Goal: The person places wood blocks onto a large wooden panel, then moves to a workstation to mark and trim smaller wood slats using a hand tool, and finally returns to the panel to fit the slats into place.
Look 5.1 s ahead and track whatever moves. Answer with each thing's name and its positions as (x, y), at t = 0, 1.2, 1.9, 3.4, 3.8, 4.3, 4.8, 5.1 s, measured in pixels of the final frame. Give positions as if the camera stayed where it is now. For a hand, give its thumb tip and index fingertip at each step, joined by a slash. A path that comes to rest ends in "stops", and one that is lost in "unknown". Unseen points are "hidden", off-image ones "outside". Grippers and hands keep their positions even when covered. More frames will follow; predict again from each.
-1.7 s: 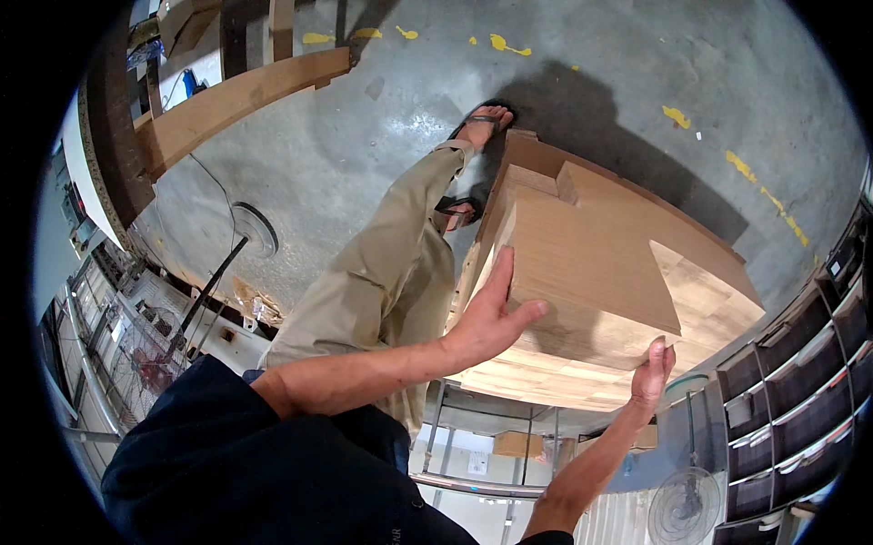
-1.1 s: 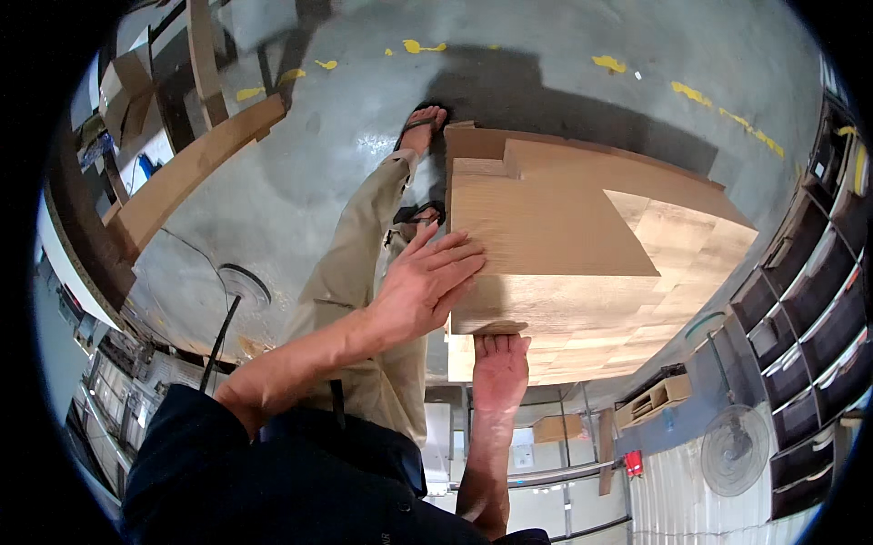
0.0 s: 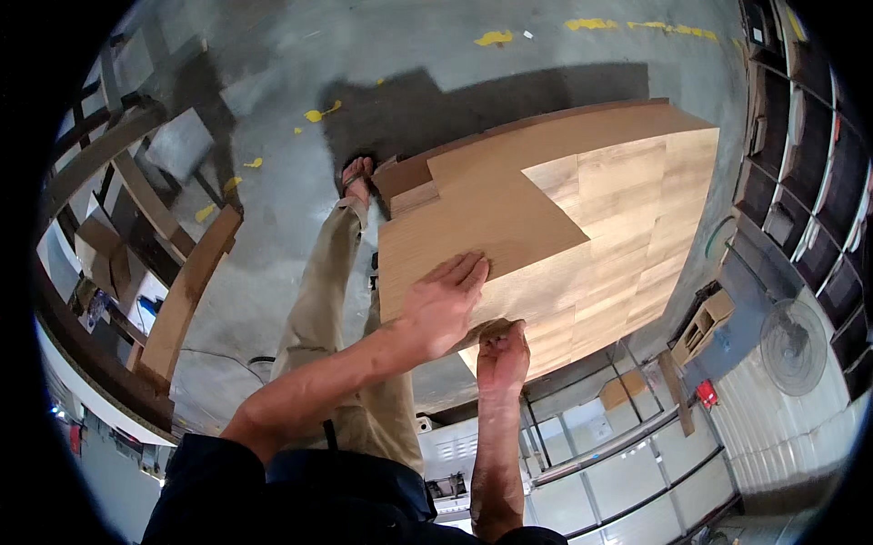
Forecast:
left hand: (480, 299)/(483, 262) (463, 302)/(466, 259) (491, 302)/(534, 276) (473, 376)/(484, 302) (477, 353)/(486, 300) (454, 389)/(445, 297) (456, 381)/(466, 308) (459, 375)/(459, 299)
right hand: (524, 325)/(508, 316) (581, 285)/(598, 274) (420, 356)/(418, 346) (493, 242)/(493, 226) (494, 242)/(494, 227) (484, 244)/(508, 245) (487, 257)/(505, 250) (494, 262)/(506, 251)

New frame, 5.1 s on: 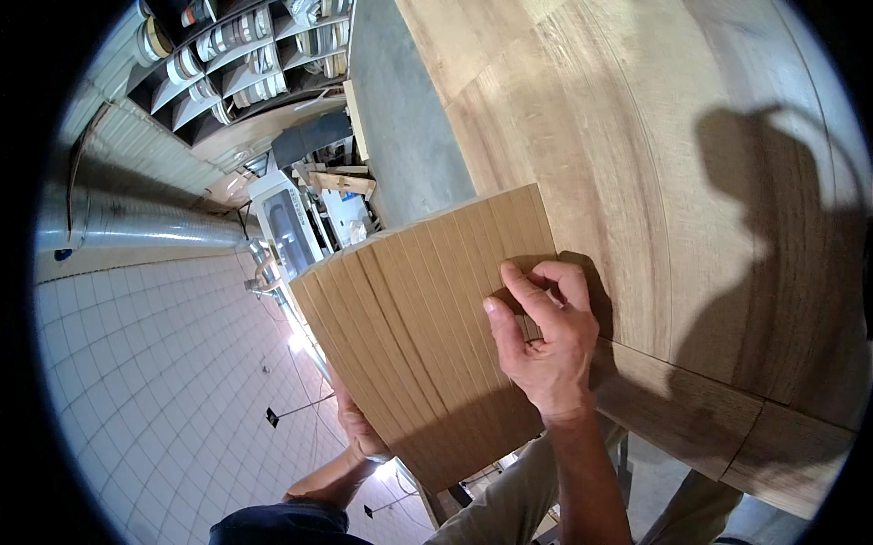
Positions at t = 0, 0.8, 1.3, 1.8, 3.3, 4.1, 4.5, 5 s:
left hand: (337, 413)/(337, 367) (351, 428)/(358, 366) (362, 419)/(343, 349) (361, 423)/(362, 347) (383, 405)/(348, 333) (338, 316)/(366, 278) (379, 312)/(420, 298) (393, 312)/(432, 295)
right hand: (496, 305)/(510, 268) (479, 330)/(472, 293) (466, 342)/(464, 303) (459, 352)/(423, 335) (459, 386)/(411, 364) (417, 375)/(491, 303) (391, 370)/(485, 302) (413, 360)/(490, 304)

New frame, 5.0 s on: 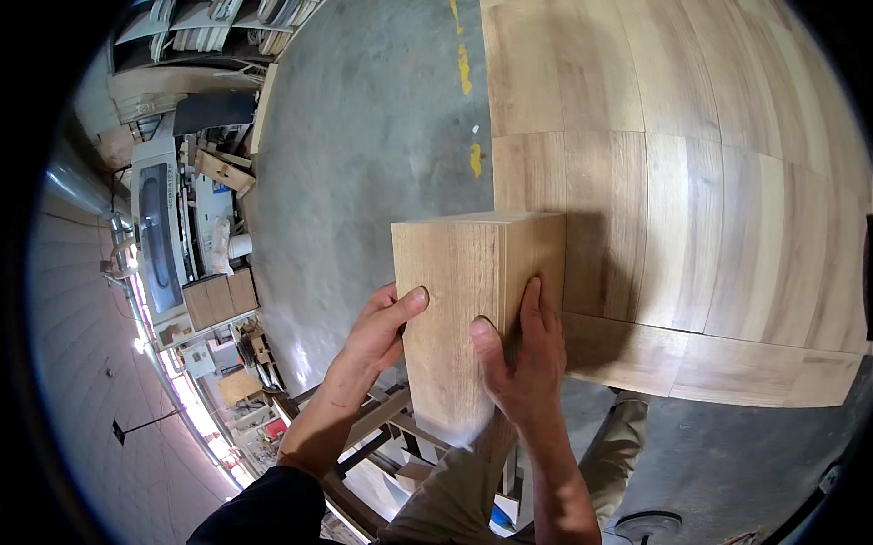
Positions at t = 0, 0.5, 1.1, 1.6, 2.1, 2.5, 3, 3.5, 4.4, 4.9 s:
left hand: (420, 293)/(437, 285) (417, 291)/(429, 262) (405, 299)/(424, 277) (419, 401)/(428, 406) (648, 471)/(640, 474) (721, 438)/(704, 456) unknown
right hand: (475, 330)/(539, 284) (501, 316)/(521, 293) (620, 446)/(632, 429) (644, 528)/(642, 524) outside unknown

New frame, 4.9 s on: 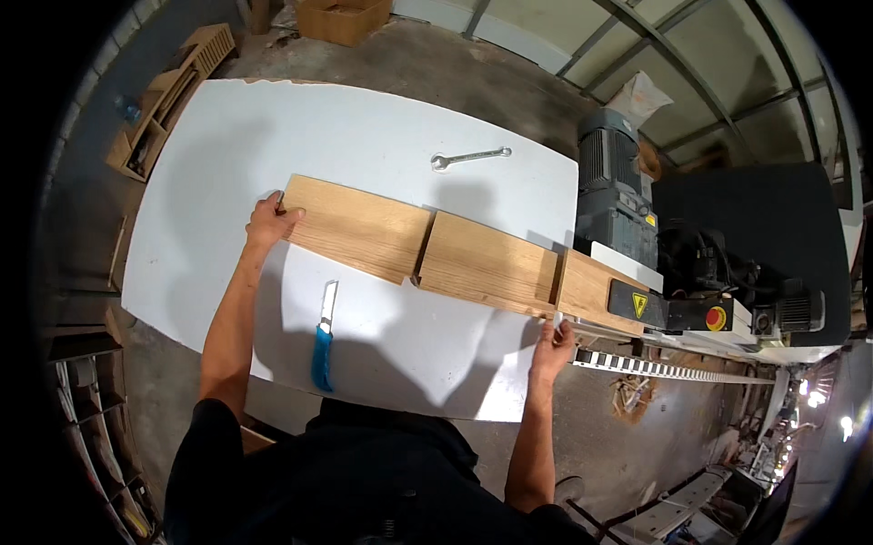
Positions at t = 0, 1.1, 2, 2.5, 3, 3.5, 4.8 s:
blue utility knife: (325, 338) (325, 338) (325, 338) (325, 338) (325, 338) (322, 333) (379, 369)
stack of wood slats: (488, 264) (478, 273) (471, 304) (482, 273) (459, 345) (452, 346) (446, 344)
small bunch of wood slats: (355, 228) (334, 223) stops
left hand: (303, 216)/(280, 196) (406, 301)/(410, 280) (405, 327)/(402, 311) (416, 268)/(417, 256) (393, 358)/(392, 328) (334, 342)/(314, 321) (383, 392)/(372, 362)
right hand: (547, 320)/(559, 318) (546, 313)/(544, 307) (541, 322)/(536, 326) (517, 297)/(524, 290) (504, 371)/(507, 366) (517, 366)/(534, 346) (446, 365)/(456, 305)

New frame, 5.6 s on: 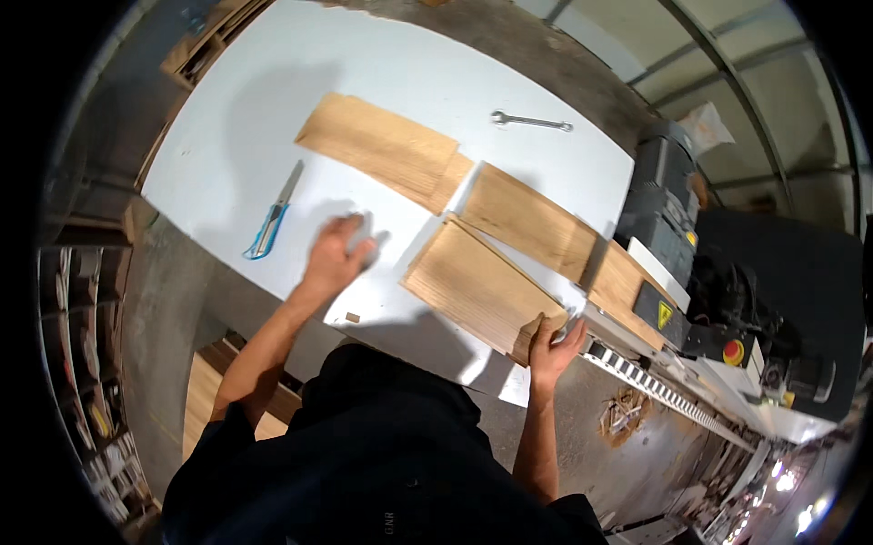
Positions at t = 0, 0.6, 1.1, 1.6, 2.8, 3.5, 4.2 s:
stack of wood slats: (482, 289) (489, 304) (489, 304) (489, 304) (489, 304) (500, 308) (481, 292)
small bunch of wood slats: (382, 149) (382, 149) (382, 149) (382, 149) (449, 170) hidden hidden
wood slat: (528, 221) (528, 221) (528, 221) (528, 228) (435, 219) hidden hidden
wood slat: (628, 289) (597, 299) (517, 301) (489, 305) (489, 305) hidden hidden
left hand: (370, 245)/(360, 220) (520, 287)/(518, 261) (446, 245)/(443, 213) (465, 216)/(454, 182) (362, 186)/(349, 162) (459, 266)/(448, 244) (416, 306)/(394, 223)
right hand: (547, 320)/(583, 318) (559, 306)/(560, 297) (564, 279)/(576, 276) (571, 286)/(592, 279) (523, 253)/(546, 239) (544, 319)/(544, 314) (517, 338)/(568, 296)

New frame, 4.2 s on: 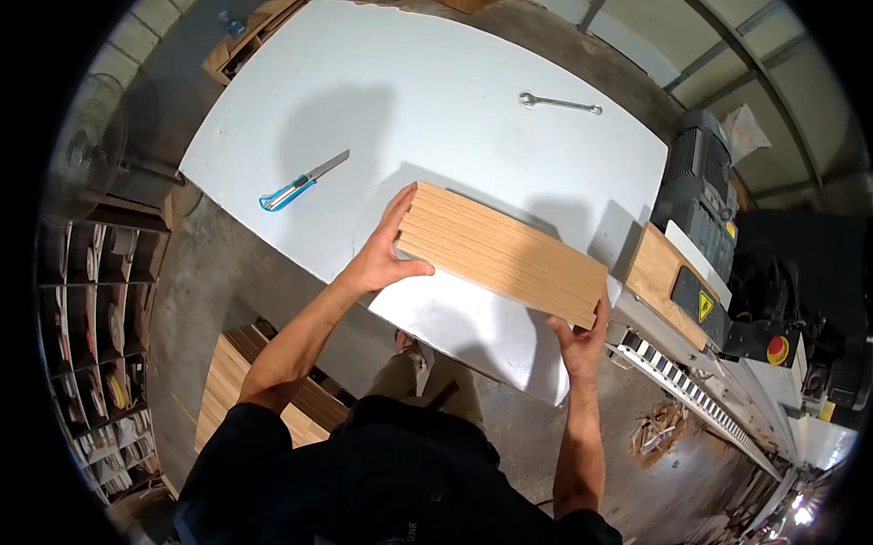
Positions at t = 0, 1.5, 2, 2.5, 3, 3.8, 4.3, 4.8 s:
stack of wood slats: (502, 255) (496, 260) (447, 274) (243, 375) (221, 427) (293, 481) (275, 470) (319, 524)
left hand: (436, 275)/(419, 190) (439, 292)/(427, 196) (407, 311)/(391, 219) (254, 376)/(235, 351) (249, 441)/(254, 435) (332, 492)/(341, 483) (311, 481)/(319, 472) (351, 525)/(358, 513)
right hand: (545, 321)/(602, 279) (591, 346)/(599, 311) (520, 312)/(545, 265) (315, 296)/(306, 251) (217, 346)/(218, 334) (272, 420)/(276, 414) (252, 406)/(255, 400) unknown

